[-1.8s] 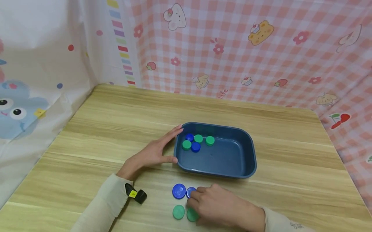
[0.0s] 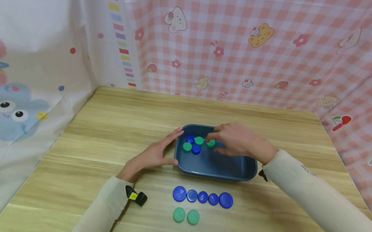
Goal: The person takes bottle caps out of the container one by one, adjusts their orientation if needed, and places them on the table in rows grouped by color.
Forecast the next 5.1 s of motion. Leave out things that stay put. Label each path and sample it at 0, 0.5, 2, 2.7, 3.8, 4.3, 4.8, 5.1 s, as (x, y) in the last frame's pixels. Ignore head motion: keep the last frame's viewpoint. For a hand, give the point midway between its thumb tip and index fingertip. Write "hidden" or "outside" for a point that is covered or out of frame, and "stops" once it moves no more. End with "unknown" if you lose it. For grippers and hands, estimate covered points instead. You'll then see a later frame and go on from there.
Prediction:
green bottle cap: (210, 143) (210, 143) (211, 147) (215, 147) (222, 168) (217, 190) (213, 209) (209, 217)
right hand: (209, 146) (209, 144) (208, 147) (210, 147) (218, 167) (214, 188) (210, 205) (205, 211)

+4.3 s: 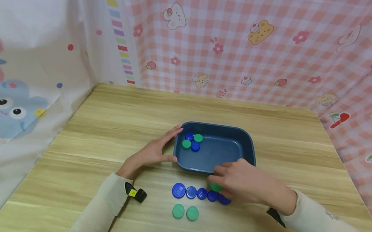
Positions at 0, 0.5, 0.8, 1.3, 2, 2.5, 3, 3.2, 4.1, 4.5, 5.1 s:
green bottle cap: (216, 187) (212, 206) (208, 213) stops
right hand: (213, 185) (209, 201) (204, 208) (203, 212) (203, 213) (203, 212) (205, 209) (203, 199) (204, 154) (201, 146) (195, 146)

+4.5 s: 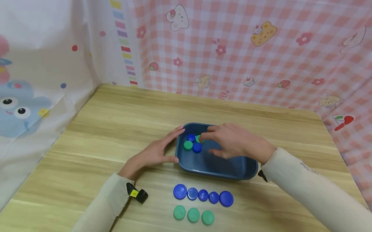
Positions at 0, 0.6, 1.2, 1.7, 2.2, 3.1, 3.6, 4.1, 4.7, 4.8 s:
blue bottle cap: (197, 148) (197, 148) (198, 149) (199, 151) (202, 149) (222, 163) (235, 183) (241, 196) (242, 199) (242, 199)
right hand: (203, 147) (197, 147) (195, 149) (196, 152) (198, 150) (218, 164) (229, 184) (234, 195) stops

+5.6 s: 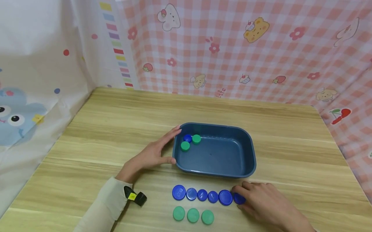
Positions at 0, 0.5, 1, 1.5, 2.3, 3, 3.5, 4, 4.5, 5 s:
right hand: (232, 196) (232, 196) (236, 194) (232, 180) (212, 151) (201, 144) (198, 139) (196, 140) (197, 142) (198, 143)

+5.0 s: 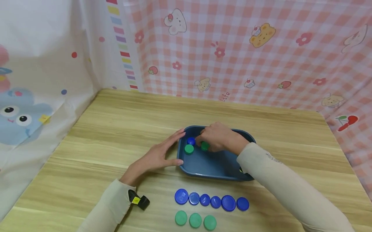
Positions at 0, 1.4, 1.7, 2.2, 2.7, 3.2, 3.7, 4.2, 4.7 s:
green bottle cap: (205, 146) (228, 180) (233, 194) (227, 217) (225, 224) stops
right hand: (202, 147) (224, 180) (228, 194) (221, 217) (219, 220) (218, 221) (216, 221) (216, 221) (216, 210)

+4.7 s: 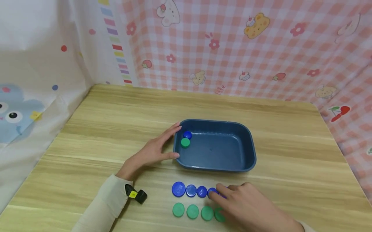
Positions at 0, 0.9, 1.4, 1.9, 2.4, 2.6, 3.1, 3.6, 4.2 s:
green bottle cap: (185, 142) (185, 142) (185, 142) (185, 142) (185, 142) (185, 143) (186, 144) (190, 144) (195, 143)
right hand: (213, 202) (208, 166) (200, 152) (192, 143) (187, 143) (185, 143) (184, 144) (186, 145) (191, 144)

